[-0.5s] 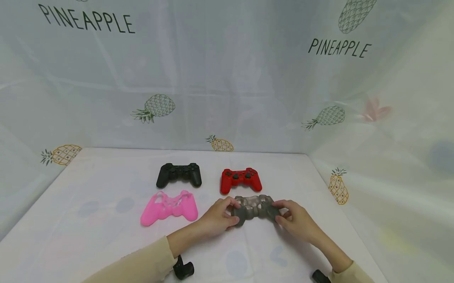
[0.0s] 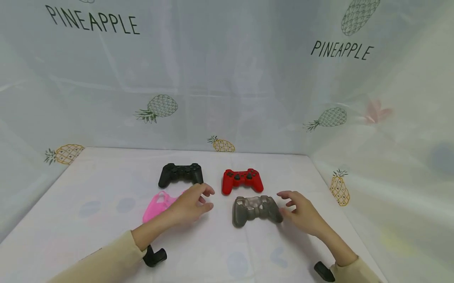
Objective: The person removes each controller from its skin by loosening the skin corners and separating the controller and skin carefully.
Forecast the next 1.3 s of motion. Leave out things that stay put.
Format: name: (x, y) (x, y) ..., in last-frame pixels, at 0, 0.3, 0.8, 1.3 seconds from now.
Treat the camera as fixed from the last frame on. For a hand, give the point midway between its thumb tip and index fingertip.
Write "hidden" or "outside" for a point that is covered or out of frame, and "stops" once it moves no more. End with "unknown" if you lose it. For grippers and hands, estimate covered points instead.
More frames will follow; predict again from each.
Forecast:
left hand: (214, 202) (215, 182) (227, 179) (232, 179)
right hand: (282, 204) (274, 187) (257, 178) (259, 178)

